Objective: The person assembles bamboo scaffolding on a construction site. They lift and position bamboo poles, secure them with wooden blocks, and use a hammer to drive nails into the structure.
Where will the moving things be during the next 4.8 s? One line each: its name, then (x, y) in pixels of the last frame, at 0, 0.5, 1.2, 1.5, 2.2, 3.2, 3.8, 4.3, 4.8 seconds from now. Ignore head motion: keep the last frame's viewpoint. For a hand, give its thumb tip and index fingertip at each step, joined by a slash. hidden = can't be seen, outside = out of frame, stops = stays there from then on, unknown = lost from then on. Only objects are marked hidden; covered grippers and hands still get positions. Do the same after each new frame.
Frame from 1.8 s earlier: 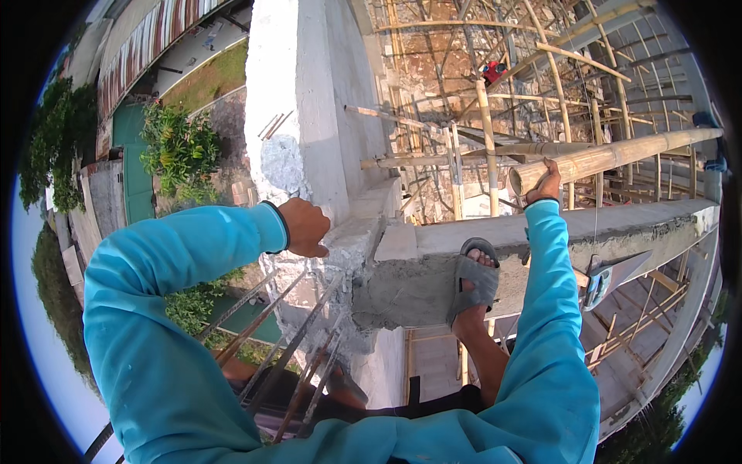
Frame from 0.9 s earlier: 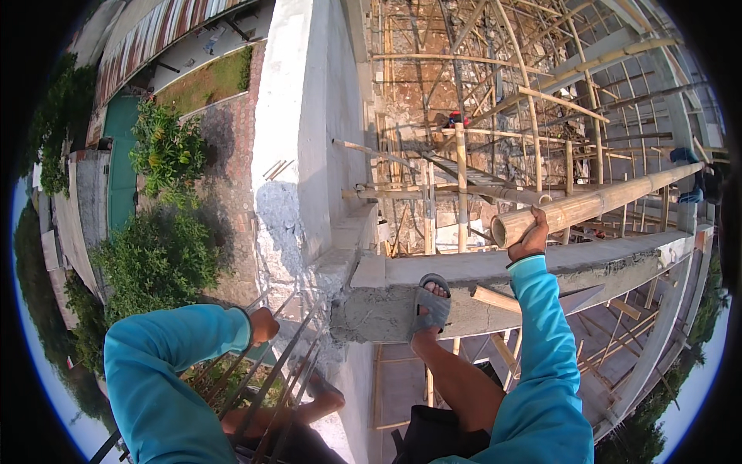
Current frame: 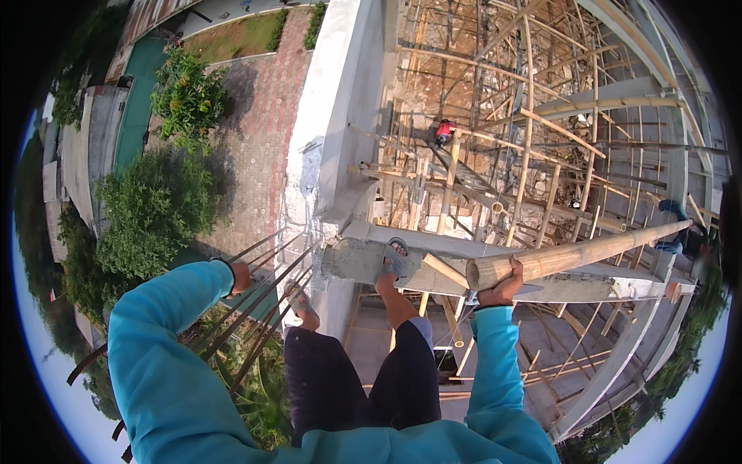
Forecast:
long thick bamboo pole: (568, 256) (595, 284) (634, 314) (649, 289) (648, 167) (545, 188) (541, 205) (526, 220) (529, 218)
left hand: (241, 288)/(232, 289) (230, 297)/(229, 294) (241, 274)/(242, 267) (249, 265)/(245, 258) (234, 137)/(233, 137) (331, 16)/(332, 14) (500, 205)/(498, 203) (494, 216)/(492, 214) (493, 215)/(490, 213)
right hand: (515, 258)/(507, 250) (534, 287)/(523, 277) (571, 311)/(561, 296) (572, 291)/(563, 277) (538, 127)/(527, 146) (463, 169)/(459, 173) (485, 210)/(480, 212) (446, 268)/(452, 283) (447, 284)/(456, 291)

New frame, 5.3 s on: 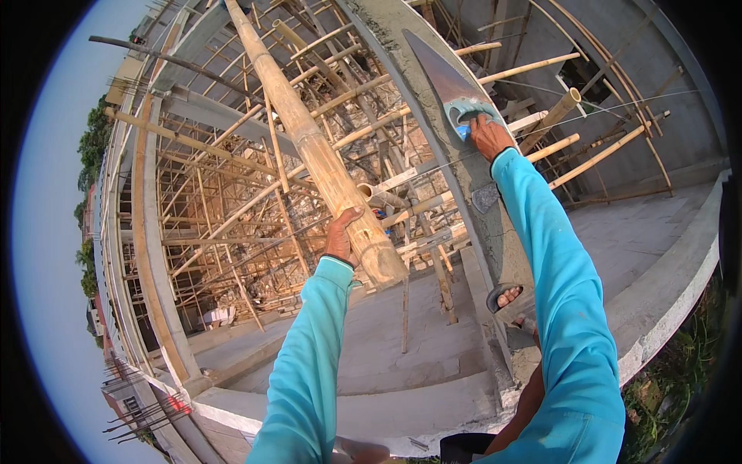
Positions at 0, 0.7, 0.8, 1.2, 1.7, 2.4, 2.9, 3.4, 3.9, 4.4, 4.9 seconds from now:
long thick bamboo pole: (301, 128) (315, 122) (315, 123) (326, 116) (331, 138) (308, 165) (286, 211) (266, 247) (258, 262) (232, 292) (245, 295)
left hand: (357, 209)/(363, 205) (355, 166)/(360, 169) (356, 165)/(360, 168) (380, 174)/(383, 177) (411, 232)/(415, 230) (388, 303)/(387, 286) (362, 340)/(368, 332) (334, 365)/(335, 355) (328, 393)/(331, 384) (317, 437)/(321, 427) (325, 451)/(325, 441)
right hand: (479, 130)/(480, 124) (441, 201)/(446, 202) (446, 225)/(451, 223) (445, 213)/(442, 205) (423, 229)/(416, 235) (410, 334)/(408, 326) (385, 394)/(385, 374) (340, 327)/(353, 287) (311, 311)/(315, 283) (260, 359)/(270, 334) (283, 374)/(292, 362)

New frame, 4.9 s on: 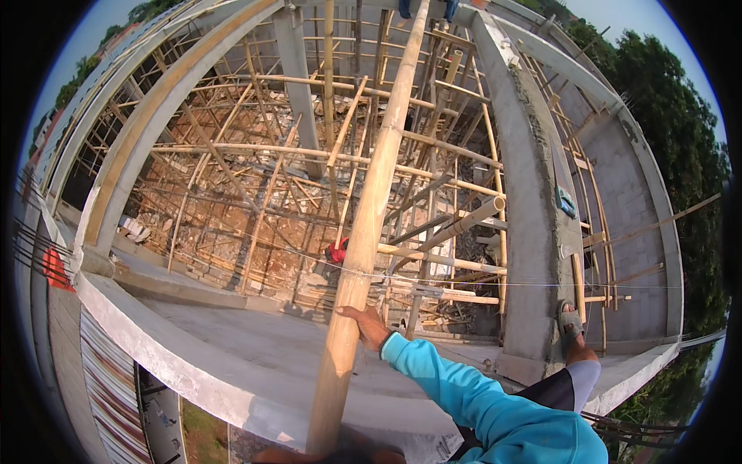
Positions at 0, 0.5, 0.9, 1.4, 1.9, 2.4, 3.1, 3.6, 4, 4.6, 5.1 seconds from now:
long thick bamboo pole: (377, 191) (370, 200) (352, 226) (313, 251) (286, 248) (272, 240) (278, 251) (261, 209) (263, 219) (270, 189) (243, 213)
wooden-handled hatchet hammer: (577, 284) (577, 284) (577, 284) (577, 284) (577, 284) (577, 284) (577, 284) (577, 284) (577, 284) (577, 284) (579, 268)
left hand: (332, 445)/(322, 432) (335, 450)/(322, 436) (335, 434)/(321, 420) (309, 391)/(299, 379) (207, 366)/(203, 360) (209, 368)/(206, 362) (215, 367)/(211, 362) (252, 380)/(225, 365) (244, 369)/(226, 352) (234, 350)/(216, 327) (228, 355)/(208, 335)
right hand: (339, 311)/(340, 305) (344, 274)/(343, 274) (341, 287)/(343, 278) (302, 331)/(312, 310) (274, 260)/(281, 253) (258, 247)/(271, 246) (258, 246)/(270, 244) (252, 251)/(281, 243) (242, 256)/(266, 251) (290, 286)/(298, 270) (573, 281)/(582, 282)

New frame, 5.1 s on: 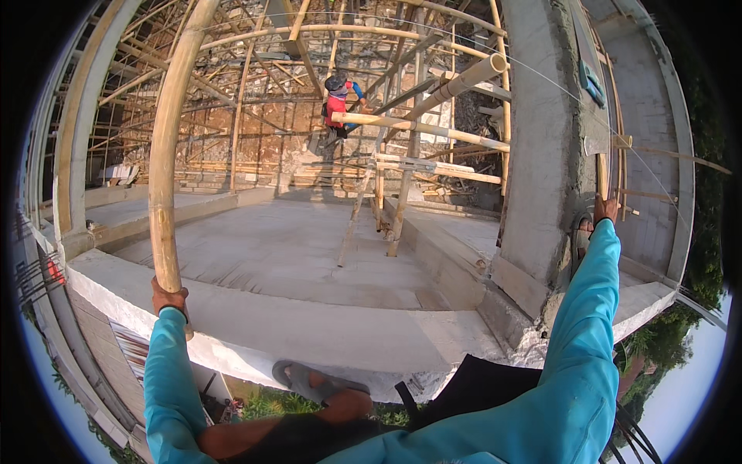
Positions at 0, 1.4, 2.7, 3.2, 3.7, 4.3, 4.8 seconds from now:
long thick bamboo pole: (165, 128) (160, 148) (128, 262) (126, 234) (127, 215) (148, 176) (151, 170)
wooden-handled hatchet hammer: (603, 176) (400, 224) (140, 387) (139, 370) (138, 357) stops
left hand: (181, 293)/(159, 277) (192, 276)/(171, 267) (175, 293)/(162, 278) (173, 273)/(165, 260) (185, 278)/(176, 273) (189, 265)/(192, 256) (168, 250)/(187, 237)
right hand: (593, 191)/(603, 195) (468, 217)/(471, 202) (176, 316)/(167, 306) (167, 299)/(163, 293) (170, 297)/(163, 290) (198, 284)/(190, 284) (183, 283)/(177, 280)

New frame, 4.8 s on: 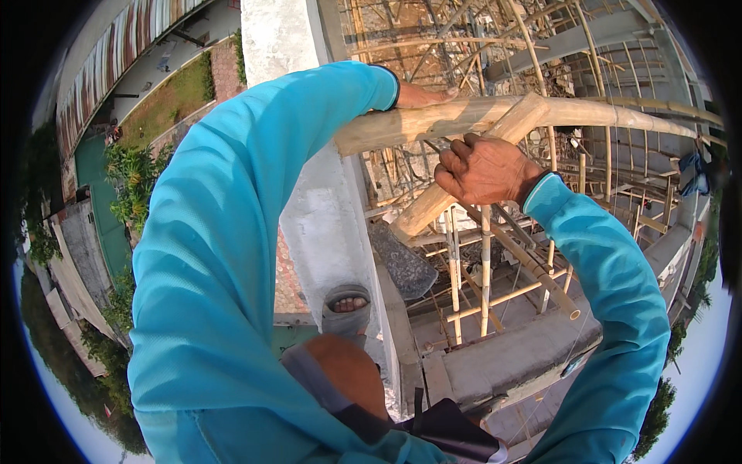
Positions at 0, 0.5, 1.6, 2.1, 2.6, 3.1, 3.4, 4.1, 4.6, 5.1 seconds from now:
long thick bamboo pole: (551, 111) (526, 106) (540, 114) (568, 111) (532, 107) (568, 114) (590, 122) (519, 103) (521, 102) (511, 106)
wooden-handled hatchet hammer: (458, 180) (471, 146) (424, 148) (444, 155) (455, 176) (494, 207) (515, 198) (471, 179) (483, 130) (465, 173)
left hand: (455, 111)/(434, 107) (454, 92)/(432, 99) (405, 135)/(408, 127) (386, 126)/(396, 120) (410, 137)/(411, 130) (424, 122)/(405, 97) (440, 101)/(418, 102) (445, 99)/(421, 105) (422, 96)/(399, 105) (417, 101)/(396, 104)
right hand: (457, 167)/(457, 157) (478, 146)/(478, 134) (421, 171)/(443, 157) (421, 158)/(445, 144) (443, 186)/(453, 190) (487, 212)/(496, 197) (497, 202)/(502, 195) (484, 161)/(490, 161) (489, 146)/(492, 145) (478, 166)/(481, 162)

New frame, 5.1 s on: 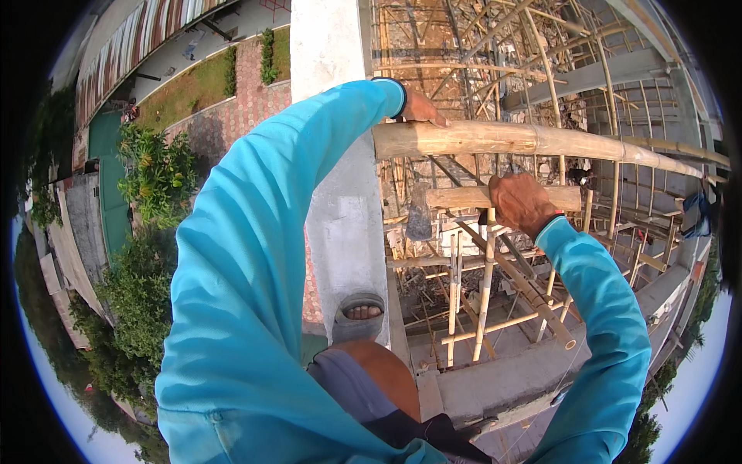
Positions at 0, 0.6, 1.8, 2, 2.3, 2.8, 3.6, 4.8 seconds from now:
long thick bamboo pole: (533, 140) (537, 138) (599, 146) (597, 149) (579, 143) (566, 142) (549, 139) (577, 141)
wooden-handled hatchet hammer: (487, 198) (501, 169) (434, 228) (435, 187) (478, 248) (550, 154) (510, 110) (515, 204)
left hand: (451, 125)/(429, 125) (448, 125)/(421, 133) (379, 151)/(385, 117) (380, 152)/(387, 119) (387, 152)/(388, 112) (343, 169)/(326, 149) (339, 173)/(322, 152) (420, 151)/(428, 117)
right hand: (500, 194)/(503, 190) (511, 178)/(513, 177) (458, 205)/(452, 204) (464, 174)/(456, 172) (476, 235)/(468, 237) (534, 176)/(548, 169) (502, 137)/(519, 132) (543, 189)/(537, 188)

